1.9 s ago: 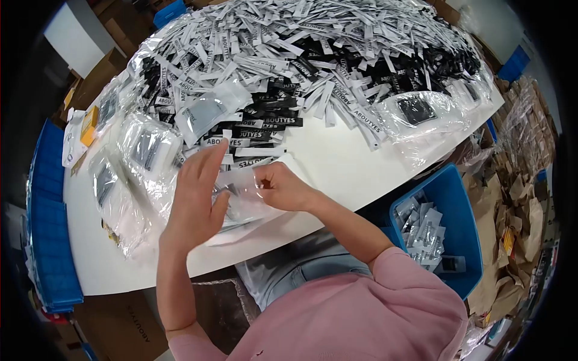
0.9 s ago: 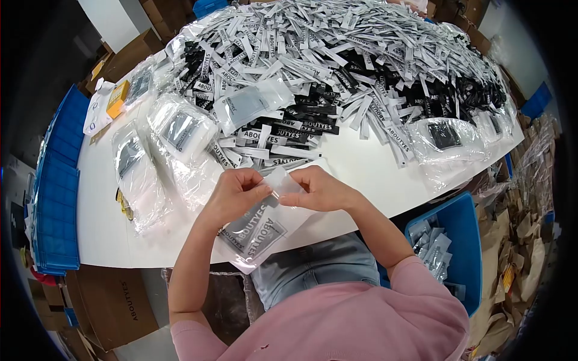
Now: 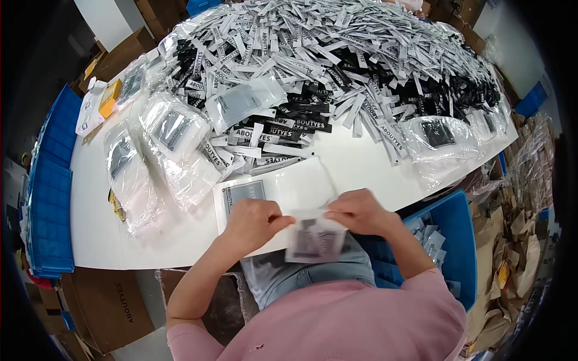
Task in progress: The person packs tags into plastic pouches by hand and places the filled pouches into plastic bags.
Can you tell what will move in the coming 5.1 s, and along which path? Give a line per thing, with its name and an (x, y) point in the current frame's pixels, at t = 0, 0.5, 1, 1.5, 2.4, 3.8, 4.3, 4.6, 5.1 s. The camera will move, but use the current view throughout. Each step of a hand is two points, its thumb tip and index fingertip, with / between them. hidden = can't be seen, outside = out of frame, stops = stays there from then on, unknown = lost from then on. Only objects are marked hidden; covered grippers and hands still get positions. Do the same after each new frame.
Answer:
clear plastic pouch with grey label: (271, 192) (271, 192) (271, 192) (271, 192) (271, 192) (241, 206) (246, 197) (270, 177) (255, 182)
black and white tag pair: hidden hidden hidden (288, 136) (349, 143) (344, 183) (338, 150) (341, 151) (319, 164)
left hand: (279, 221)/(270, 217) (294, 222)/(292, 196) (288, 226)/(284, 203) (286, 228)/(284, 204) (281, 219)/(276, 196) (285, 203)/(278, 187) (302, 206)/(290, 194) (295, 194)/(292, 193) (284, 199)/(281, 197)
right hand: (337, 214)/(338, 211) (307, 165)/(306, 158) (284, 157)/(285, 156) (299, 143)/(300, 136) (335, 140)/(333, 141) (331, 179)/(338, 193) (327, 152)/(331, 156) (329, 162)/(330, 156) (303, 169)/(311, 173)

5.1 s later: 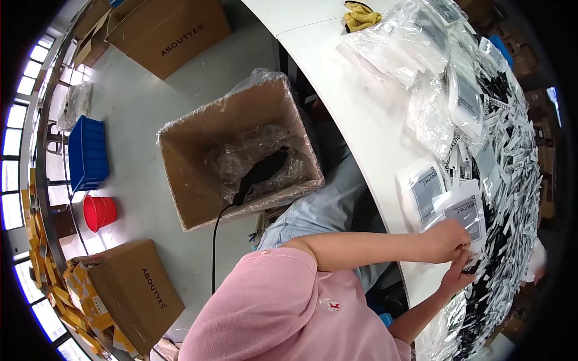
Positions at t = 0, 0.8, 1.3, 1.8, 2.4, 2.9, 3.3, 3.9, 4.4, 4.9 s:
clear plastic pouch with grey label: (462, 217) (511, 177) (501, 201) (479, 205) (470, 241) (461, 246) (442, 256) (431, 272) hidden hidden
black and white tag pair: (471, 263) (490, 235) (477, 232) (462, 228) (473, 239) (456, 241) (438, 252) (426, 271) hidden hidden
left hand: (460, 251)/(458, 246) (490, 211)/(515, 214) (466, 233)/(493, 235) (449, 245)/(475, 249) (482, 248)/(503, 254) (462, 247)/(467, 244) (459, 247)/(452, 245) (441, 260)/(441, 257) (421, 241)/(445, 236) (420, 242)/(442, 238)
right hand: (468, 251)/(461, 255) (488, 227)/(493, 224) (470, 226)/(463, 222) (455, 236)/(456, 234) (464, 251)/(467, 242) (463, 254)/(463, 247) (458, 257)/(452, 254) (438, 268)/(438, 267) (436, 313)/(440, 312) (485, 225)/(489, 225)

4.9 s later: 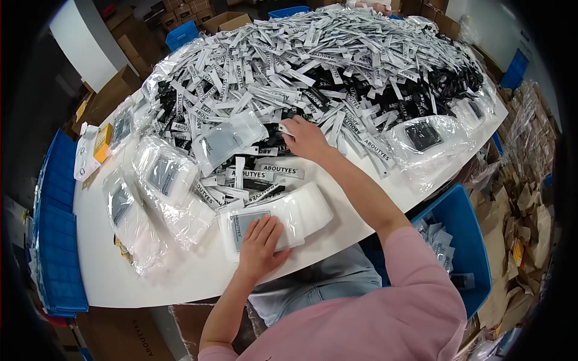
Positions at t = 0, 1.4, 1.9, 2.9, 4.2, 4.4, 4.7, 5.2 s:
clear plastic pouch with grey label: (273, 219) (272, 198) (275, 177) (239, 147) (256, 232) (265, 242) (279, 255) (432, 250)
black and white tag pair: (286, 129) (317, 183) (293, 217) (291, 208) (256, 242) (263, 252) (279, 259) (433, 251)
left hand: (285, 247)/(280, 225) (300, 225)/(300, 206) (288, 211)/(288, 201) (279, 198)/(272, 164) (266, 202)/(259, 210) (268, 204)/(260, 214) (273, 231)/(268, 233) (271, 253)/(265, 234)
right hand: (287, 138)/(288, 128) (302, 201)/(308, 207) (294, 219)/(295, 207) (281, 189)/(273, 192) (275, 205)/(278, 207) (277, 214)/(279, 213) (286, 233)/(287, 231) (419, 195)/(421, 187)

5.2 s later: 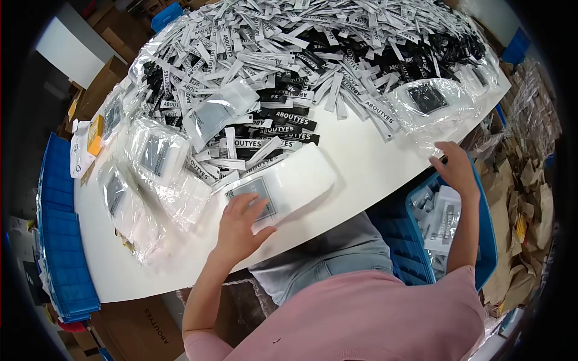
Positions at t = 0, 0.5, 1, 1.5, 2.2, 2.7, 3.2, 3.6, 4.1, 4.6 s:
clear plastic pouch with grey label: (277, 189) (261, 199) (254, 200) (242, 180) (248, 189) (235, 164) (259, 141) (233, 106) (255, 131) (266, 187)
black and white tag pair: hidden hidden hidden (326, 130) (302, 150) (283, 182) (274, 194) (265, 183) (255, 170) (262, 182)
left hand: (272, 227)/(264, 207) (287, 226)/(283, 204) (285, 223)/(281, 203) (252, 205)/(253, 196) (273, 211)/(290, 193) (271, 190)/(271, 173) (255, 177)/(255, 146) (252, 167)/(258, 130) (255, 181)/(251, 143) (242, 176)/(250, 145)
right hand: (427, 160)/(429, 152) (261, 152)/(262, 150) (248, 158)/(253, 152) (305, 130)/(306, 126) (290, 167)/(295, 169) (284, 194)/(269, 176) (285, 182)/(283, 172) (266, 162)/(262, 133) (267, 176)/(265, 176) (273, 179)/(273, 179)

